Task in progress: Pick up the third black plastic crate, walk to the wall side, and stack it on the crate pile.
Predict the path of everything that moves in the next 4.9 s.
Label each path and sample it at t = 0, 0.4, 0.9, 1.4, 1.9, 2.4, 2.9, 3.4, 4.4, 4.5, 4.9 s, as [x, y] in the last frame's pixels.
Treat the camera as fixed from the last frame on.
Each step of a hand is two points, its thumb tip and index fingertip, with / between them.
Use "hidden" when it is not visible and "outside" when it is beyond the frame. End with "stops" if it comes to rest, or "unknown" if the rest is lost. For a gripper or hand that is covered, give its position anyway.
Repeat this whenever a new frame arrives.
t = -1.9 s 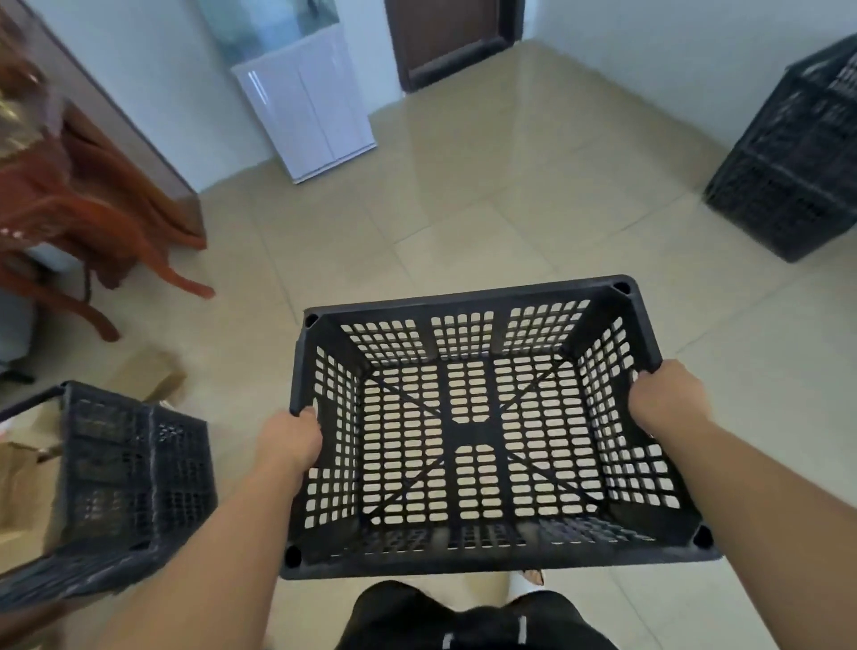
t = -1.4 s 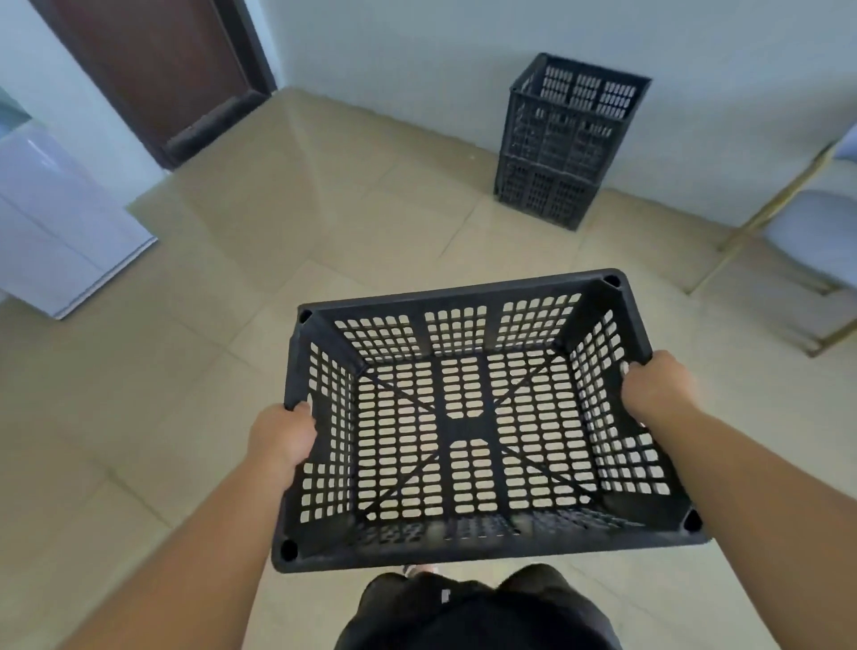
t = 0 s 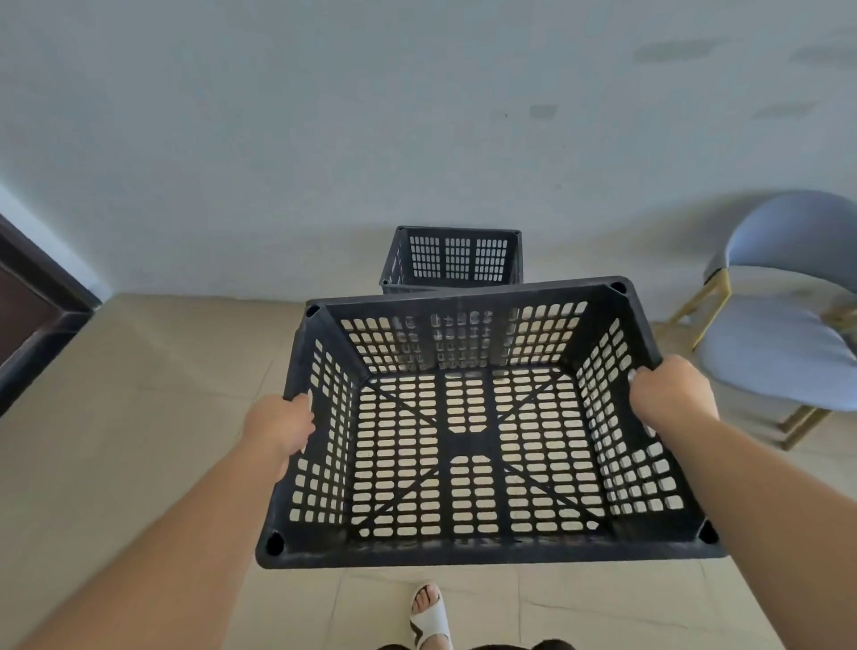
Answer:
black plastic crate: [471, 429] [458, 308] [458, 220] [444, 191] [456, 187] [455, 186] [454, 189] [455, 191] [457, 179] stops
left hand: [298, 401]/[308, 417] [330, 282]/[338, 298] [350, 217]/[355, 234] [363, 187]/[365, 203] [378, 182]/[377, 199] [382, 186]/[380, 202] [381, 189]/[378, 199] [384, 187]/[383, 198] [399, 191]/[389, 172] [413, 187]/[407, 170] [470, 163]/[471, 154]
right hand: [645, 369]/[650, 379] [603, 287]/[608, 299] [566, 202]/[566, 213] [538, 180]/[542, 190] [535, 178]/[539, 186] [529, 179]/[533, 184] [533, 189]/[537, 193] [532, 194]/[544, 195] [521, 180]/[537, 175] [518, 172]/[535, 169] [518, 152]/[539, 164]

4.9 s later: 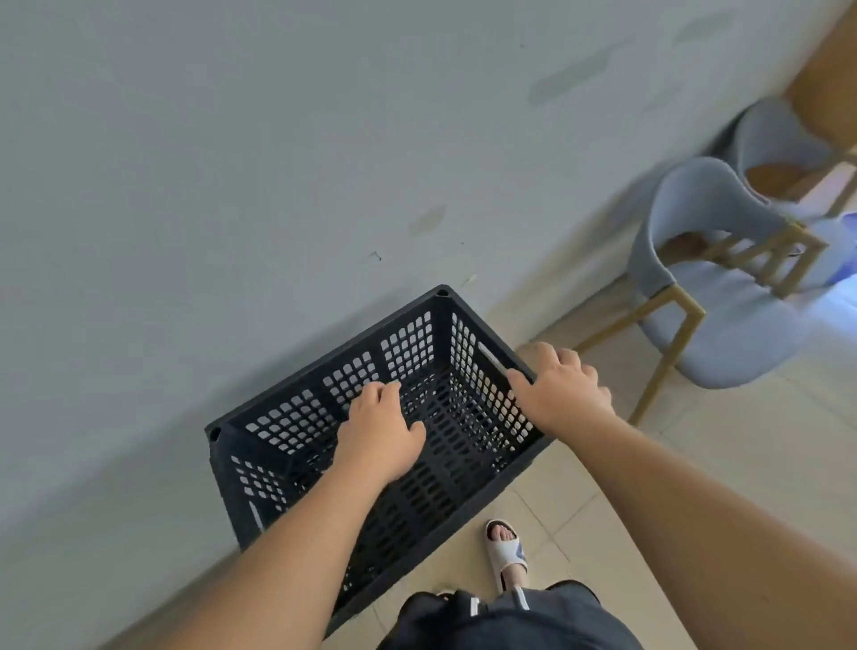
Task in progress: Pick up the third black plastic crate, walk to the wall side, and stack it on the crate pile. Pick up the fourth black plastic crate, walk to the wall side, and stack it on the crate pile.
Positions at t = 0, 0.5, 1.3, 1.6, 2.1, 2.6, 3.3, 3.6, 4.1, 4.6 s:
left hand: [420, 415]/[394, 377] [651, 477]/[642, 407] outside unknown
right hand: [510, 367]/[536, 351] [773, 510]/[833, 496] unknown

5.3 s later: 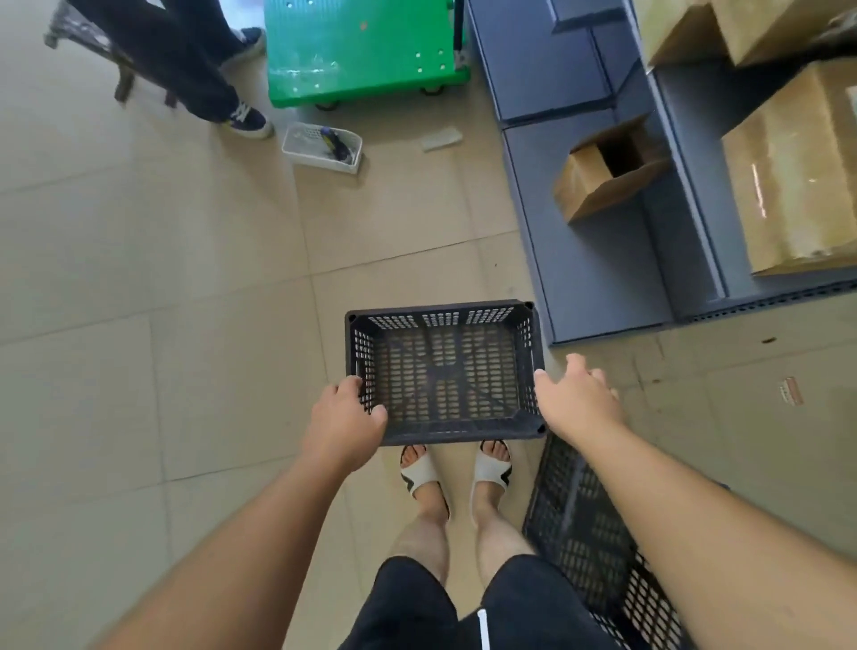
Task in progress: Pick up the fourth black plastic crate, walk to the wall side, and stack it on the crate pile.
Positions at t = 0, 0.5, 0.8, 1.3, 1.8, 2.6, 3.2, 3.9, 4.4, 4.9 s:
black plastic crate: [445, 373] [445, 373] [444, 372] [443, 374] [448, 385] [420, 402] [297, 463] outside outside outside
left hand: [377, 404]/[360, 381] [378, 391]/[365, 379] [373, 380]/[358, 371] [355, 373]/[359, 379] [326, 380]/[335, 390] [171, 448]/[190, 464] outside outside outside outside
right hand: [543, 367]/[573, 356] [527, 363]/[549, 359] [528, 365]/[548, 360] [535, 355]/[538, 361] [565, 357]/[569, 365] [626, 333]/[650, 329] [374, 294]/[401, 290] outside outside outside

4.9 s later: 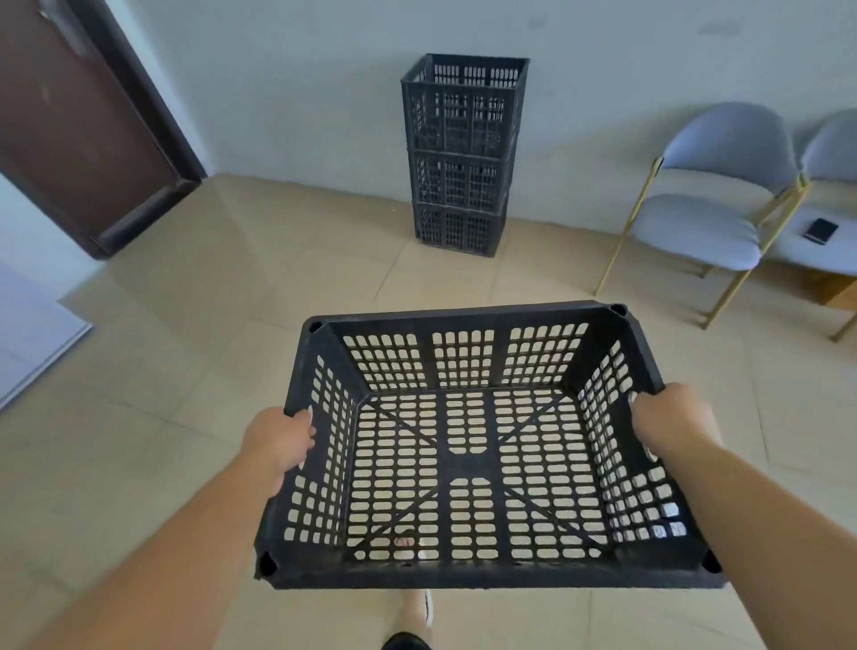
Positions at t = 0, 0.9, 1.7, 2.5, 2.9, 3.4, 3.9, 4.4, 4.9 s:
black plastic crate: [473, 450] [440, 160] [409, 30] outside outside outside outside stops
left hand: [302, 415]/[312, 430] [341, 154]/[346, 164] [343, 40]/[345, 44] outside outside outside stops
right hand: [646, 399]/[650, 408] [551, 152]/[553, 167] [501, 34]/[499, 42] outside outside outside outside outside [524, 1]/outside

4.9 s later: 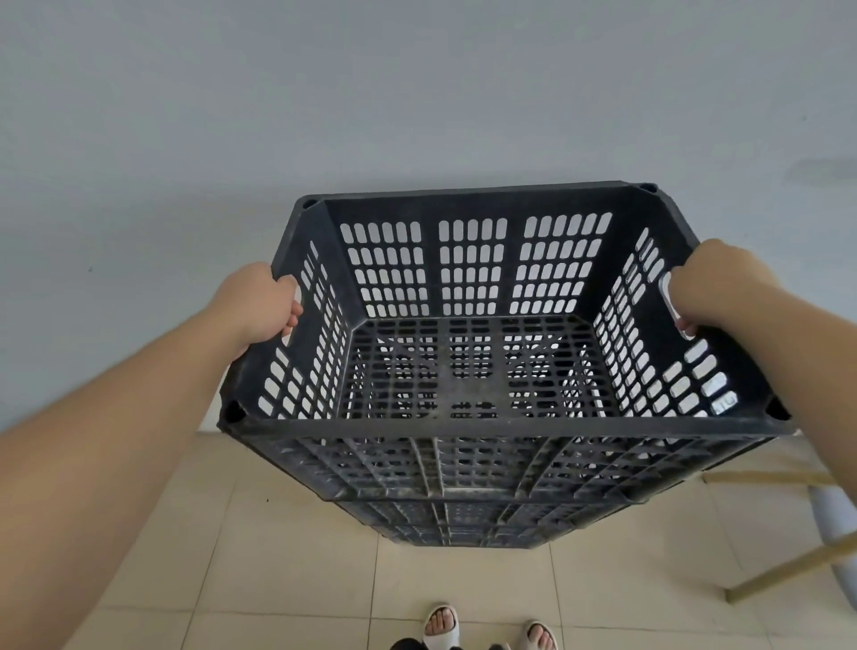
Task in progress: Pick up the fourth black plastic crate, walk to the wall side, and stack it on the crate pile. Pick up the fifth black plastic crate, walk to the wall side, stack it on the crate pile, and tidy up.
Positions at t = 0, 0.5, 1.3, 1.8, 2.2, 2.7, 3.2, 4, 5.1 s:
black plastic crate: [482, 355] [484, 353] [497, 354] [521, 359] [521, 359] [521, 359] hidden hidden hidden
left hand: [283, 276]/[290, 294] [286, 274]/[293, 298] [289, 279]/[296, 306] [425, 282]/[410, 245] [688, 250]/[672, 203] outside unknown
right hand: [685, 334]/[685, 324] [698, 306]/[699, 292] [693, 283]/[712, 262] [689, 295]/[713, 237] [793, 271]/[849, 228] outside unknown

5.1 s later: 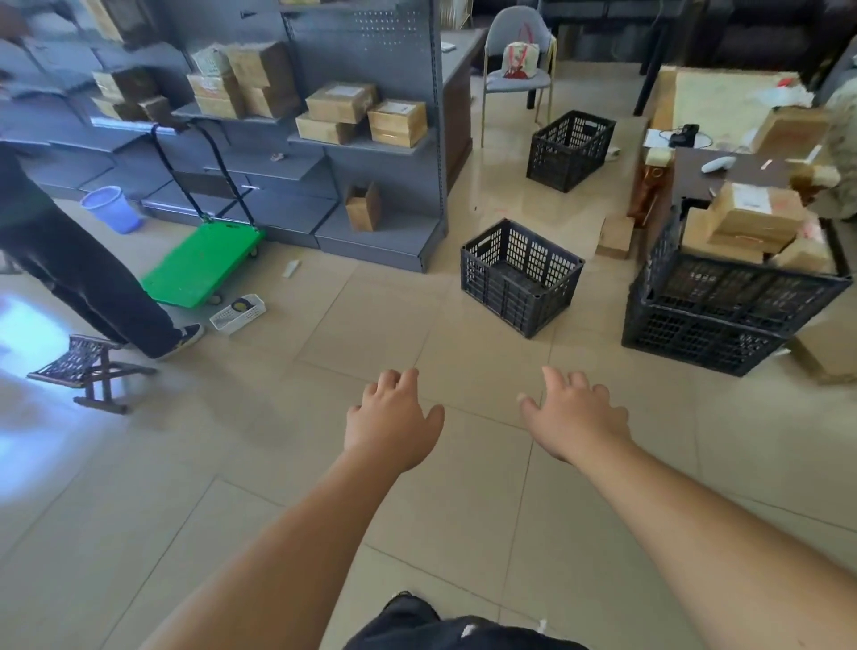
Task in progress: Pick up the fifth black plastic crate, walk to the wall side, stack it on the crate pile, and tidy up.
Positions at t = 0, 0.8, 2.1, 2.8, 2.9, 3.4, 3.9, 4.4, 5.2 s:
black plastic crate: [521, 276] [521, 276] [521, 276] [521, 276] [521, 276] [521, 276] [517, 276] [525, 251] [546, 203]
left hand: [437, 401]/[414, 369] [444, 203]/[435, 196] [503, 133]/[500, 134] [496, 183]/[495, 185] [495, 193]/[493, 195] [489, 225]/[485, 226] [487, 235]/[485, 239] [506, 201]/[499, 208] [554, 131]/[546, 138]
right hand: [525, 390]/[549, 371] [515, 204]/[535, 210] [567, 149]/[582, 162] [556, 203]/[562, 216] [553, 213]/[560, 226] [552, 260]/[562, 270] [558, 280]/[560, 286] [570, 259]/[572, 265] [564, 212]/[564, 221]

